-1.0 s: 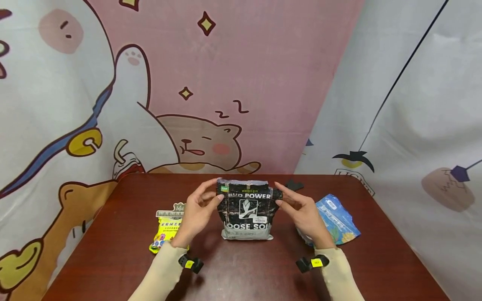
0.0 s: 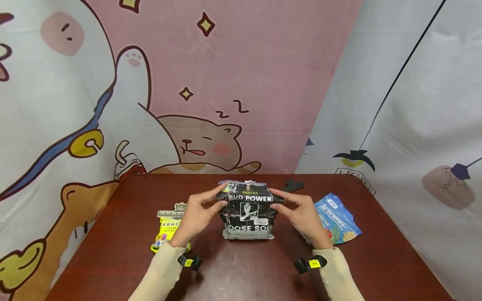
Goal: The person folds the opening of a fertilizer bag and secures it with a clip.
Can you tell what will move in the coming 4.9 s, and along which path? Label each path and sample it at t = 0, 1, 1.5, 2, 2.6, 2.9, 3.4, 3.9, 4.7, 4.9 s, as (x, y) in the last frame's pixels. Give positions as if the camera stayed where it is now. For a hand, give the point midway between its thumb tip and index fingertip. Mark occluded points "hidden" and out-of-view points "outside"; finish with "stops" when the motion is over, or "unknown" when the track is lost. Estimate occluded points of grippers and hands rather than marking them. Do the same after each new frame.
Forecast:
left hand: (232, 194) (232, 201) (235, 202) (246, 202) (253, 205) (252, 205) (251, 205) (250, 205) (244, 205) (244, 205)
right hand: (277, 199) (277, 205) (274, 203) (259, 203) (255, 205) (256, 205) (259, 205) (260, 205) (266, 204) (266, 205)

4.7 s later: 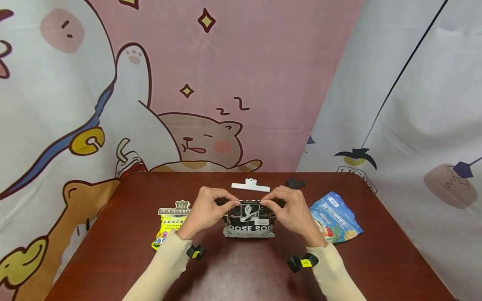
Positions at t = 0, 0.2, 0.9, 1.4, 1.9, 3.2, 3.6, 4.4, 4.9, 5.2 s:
left hand: (245, 203) (245, 203) (240, 204) (240, 203) (235, 203) (231, 201) stops
right hand: (267, 203) (267, 203) (272, 203) (273, 203) (276, 202) (283, 202) (284, 203) (277, 186) (270, 185) (264, 185)

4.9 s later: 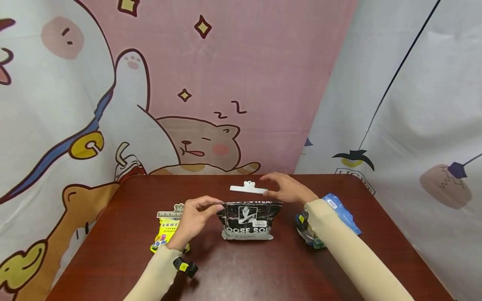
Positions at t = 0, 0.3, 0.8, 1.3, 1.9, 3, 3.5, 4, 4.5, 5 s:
white bag clip: (249, 189) (249, 189) (249, 188) (248, 188) (249, 189) (246, 190) (250, 189) (255, 185) (262, 183) (270, 182)
right hand: (267, 187) (262, 187) (254, 189) (251, 186) (251, 186) (249, 186) (253, 186) (259, 182) (268, 178) (276, 176)

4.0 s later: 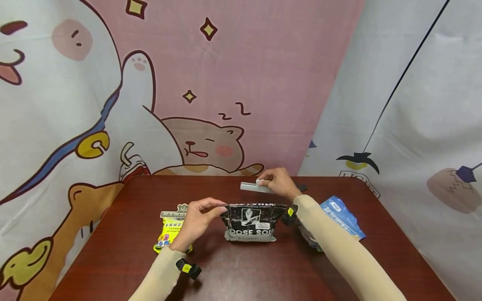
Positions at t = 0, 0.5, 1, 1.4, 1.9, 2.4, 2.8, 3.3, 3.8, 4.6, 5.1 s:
white bag clip: (259, 186) (266, 184) (274, 183) (278, 187) (276, 185) (272, 186) (267, 189) (262, 194) (256, 199) (249, 203) (248, 205)
right hand: (263, 183) (271, 180) (279, 178) (285, 177) (284, 175) (280, 174) (277, 178) (269, 183) (261, 190) (252, 195) (250, 199)

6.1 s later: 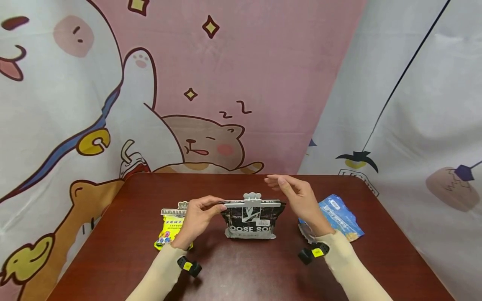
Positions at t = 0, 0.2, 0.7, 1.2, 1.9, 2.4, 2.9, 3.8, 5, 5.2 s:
white bag clip: (252, 202) (252, 201) (253, 201) (252, 200) (248, 194) (244, 194) (244, 196) (243, 200) stops
left hand: (231, 204) (231, 204) (231, 204) (231, 203) (228, 197) (226, 197) (227, 199) (227, 204) (242, 186) (253, 182)
right hand: (278, 179) (282, 183) (281, 201) (280, 201) (273, 194) (269, 193) (267, 195) (265, 200) (283, 191) (295, 190)

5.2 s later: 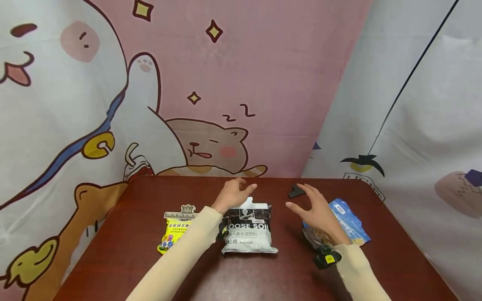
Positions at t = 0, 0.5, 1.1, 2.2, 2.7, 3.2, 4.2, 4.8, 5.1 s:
blue fertilizer bag: (341, 224) (341, 224) (341, 224) (341, 224) (335, 228) (334, 223) (331, 218) (331, 225) (331, 229)
left hand: (256, 185) (278, 185) (304, 196) (326, 214) (326, 219) (323, 218) (317, 221) (318, 233) (318, 237)
right hand: (299, 194) (334, 198) (379, 208) (383, 237) (372, 234) (370, 221) (366, 205) stops

